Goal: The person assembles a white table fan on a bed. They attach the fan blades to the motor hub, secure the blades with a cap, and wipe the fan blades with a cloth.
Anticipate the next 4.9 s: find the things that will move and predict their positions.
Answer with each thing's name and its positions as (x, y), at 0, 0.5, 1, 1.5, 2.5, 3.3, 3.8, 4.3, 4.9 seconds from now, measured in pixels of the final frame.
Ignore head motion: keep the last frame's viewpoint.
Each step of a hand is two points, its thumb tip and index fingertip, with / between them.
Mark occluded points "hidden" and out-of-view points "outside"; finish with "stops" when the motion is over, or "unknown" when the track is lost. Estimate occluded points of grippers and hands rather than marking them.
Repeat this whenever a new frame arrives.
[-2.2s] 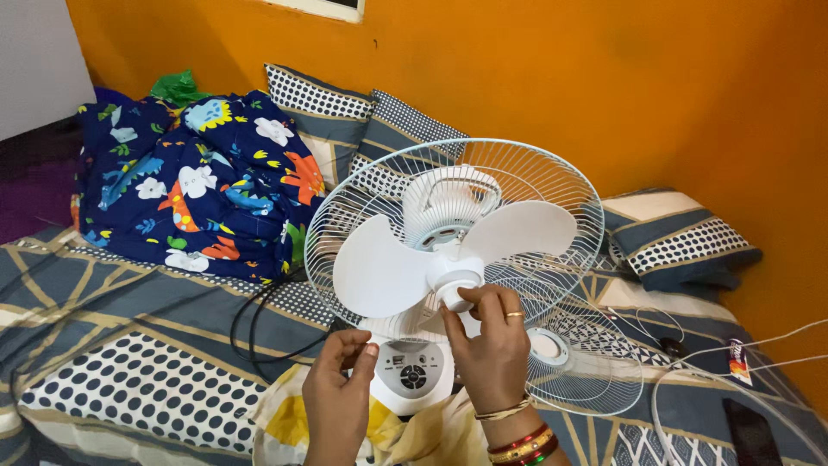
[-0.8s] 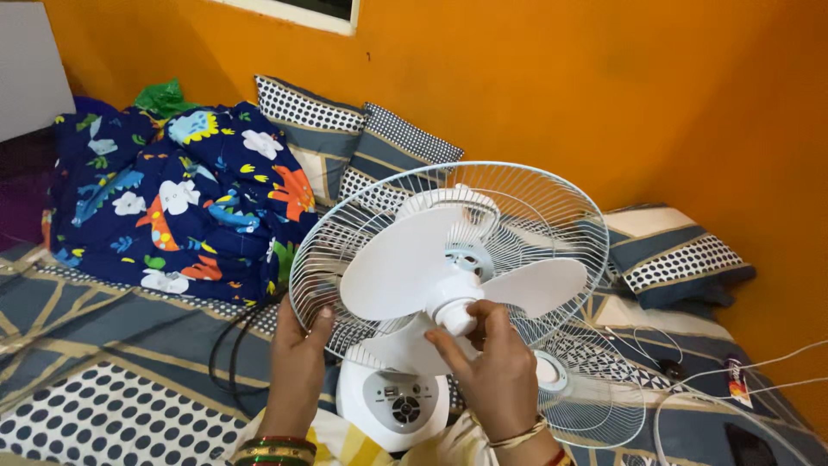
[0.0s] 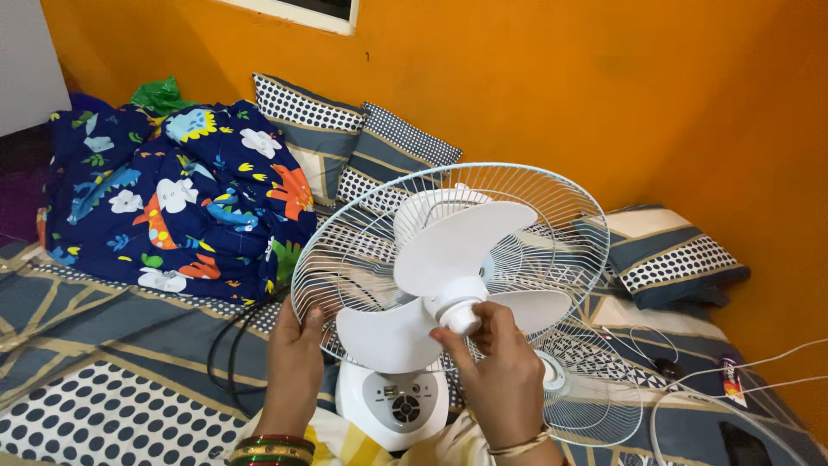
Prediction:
right hand: (443, 329)/(479, 315) (457, 316)/(480, 338) (456, 324)/(483, 315) (456, 320)/(487, 328) (457, 320)/(480, 328) (456, 331)/(486, 308) (464, 333)/(489, 315) (462, 326)/(487, 318) (461, 321)/(494, 314)

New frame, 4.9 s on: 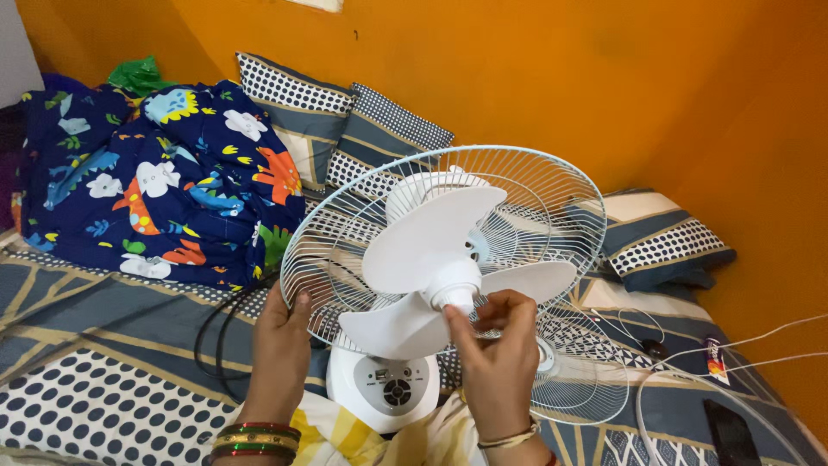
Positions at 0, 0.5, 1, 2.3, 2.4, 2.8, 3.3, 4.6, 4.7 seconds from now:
left hand: (306, 293)/(312, 270) (309, 293)/(311, 270) (308, 293)/(314, 271) (348, 282)/(338, 276) (349, 286)/(342, 288) (346, 283)/(339, 274) (346, 289)/(338, 278) (363, 286)/(348, 284) (360, 289)/(347, 279)
right hand: (454, 306)/(487, 298) (443, 309)/(474, 299) (442, 301)/(476, 298) (437, 306)/(460, 298) (441, 308)/(458, 296) (475, 291)/(429, 324) (467, 286)/(454, 320) (492, 294)/(456, 325) (483, 291)/(447, 320)

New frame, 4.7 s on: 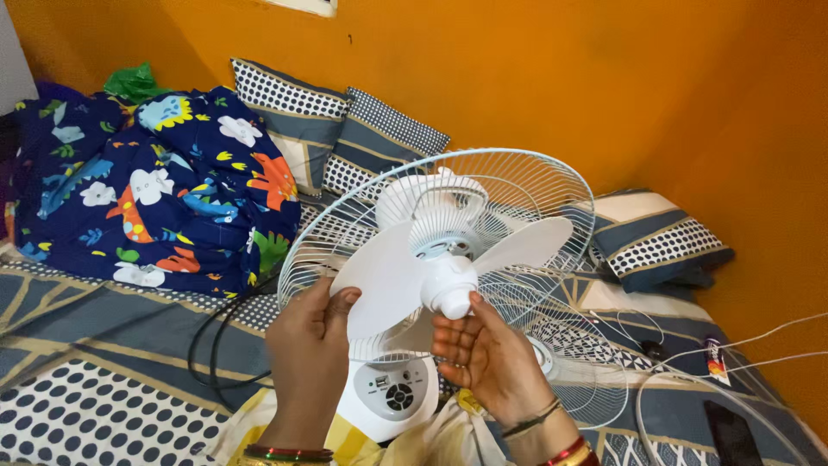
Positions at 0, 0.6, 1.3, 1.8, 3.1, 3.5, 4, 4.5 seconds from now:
right hand: (478, 293)/(442, 323) (474, 297)/(445, 322) (460, 296)/(446, 317) (442, 306)/(455, 315) (468, 285)/(430, 317) (454, 284)/(441, 316) (443, 291)/(451, 329) (466, 289)/(430, 317)

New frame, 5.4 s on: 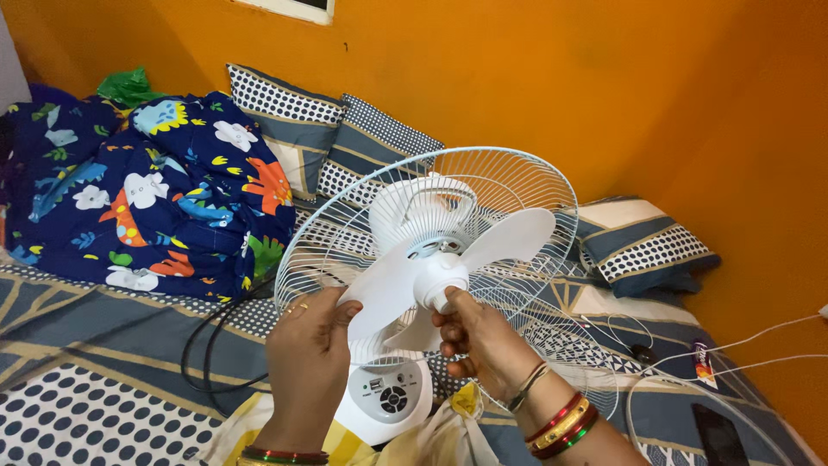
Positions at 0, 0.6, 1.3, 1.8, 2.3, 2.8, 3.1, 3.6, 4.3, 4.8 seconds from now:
white table fan body with rear grille: (430, 239) (427, 244) (427, 241) (421, 236) (421, 236) (429, 251) (423, 249) (429, 244) (438, 254) (434, 249)
left hand: (356, 303)/(348, 296) (333, 298)/(335, 284) (329, 307)/(327, 291) (335, 309)/(328, 291) (346, 309)/(337, 304) (341, 301)/(320, 280) (443, 344)/(407, 331) (452, 297)/(416, 320) (450, 298)/(422, 325) (439, 296)/(422, 325)
right hand: (449, 290)/(435, 323) (465, 296)/(429, 322) (448, 286)/(456, 327) (434, 286)/(451, 323) (433, 285)/(455, 317) (460, 304)/(451, 343) (492, 329)/(505, 319) (482, 240)/(496, 214) (480, 239)/(488, 237) (486, 237)/(496, 236)

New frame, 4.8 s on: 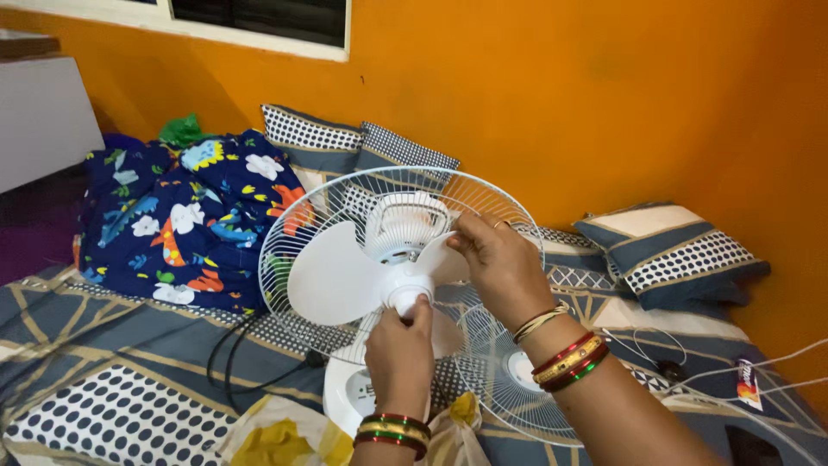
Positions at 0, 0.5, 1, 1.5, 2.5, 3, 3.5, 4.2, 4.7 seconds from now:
yellow and white cloth: (317, 439) (317, 439) (317, 439) (317, 439) (429, 428) (379, 411) (383, 429) (453, 386) (447, 382)
left hand: (422, 299)/(412, 327) (415, 300)/(426, 331) (411, 302)/(419, 328) (399, 400)/(393, 409) (400, 456)/(401, 411) (343, 357)/(355, 349) (369, 406)/(387, 361) (378, 375)/(369, 348) (326, 350)/(318, 333)
right hand: (450, 241)/(462, 240) (445, 245)/(458, 245) (444, 243)/(459, 243) (501, 352)/(501, 342) (562, 364)/(549, 361) outside/(440, 432) outside/(464, 417) (504, 340)/(506, 319) (517, 325)/(512, 317)

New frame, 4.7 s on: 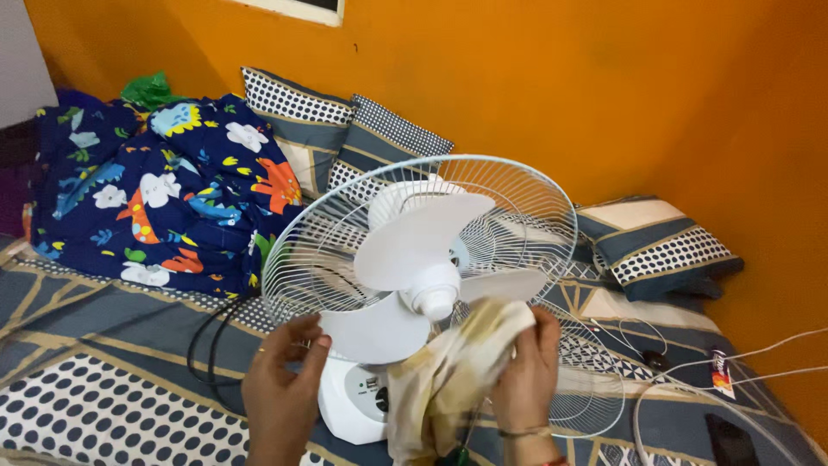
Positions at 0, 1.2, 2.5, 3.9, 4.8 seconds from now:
yellow and white cloth: (448, 375) (416, 381) (407, 380) (396, 402) (377, 398)
left hand: (326, 341)/(316, 323) (356, 323)/(343, 303) (350, 322)/(342, 308) stops
right hand: (524, 320)/(517, 312) (440, 292)/(471, 293) (431, 311)/(445, 300) (451, 347)/(457, 313) (417, 359)/(414, 312)

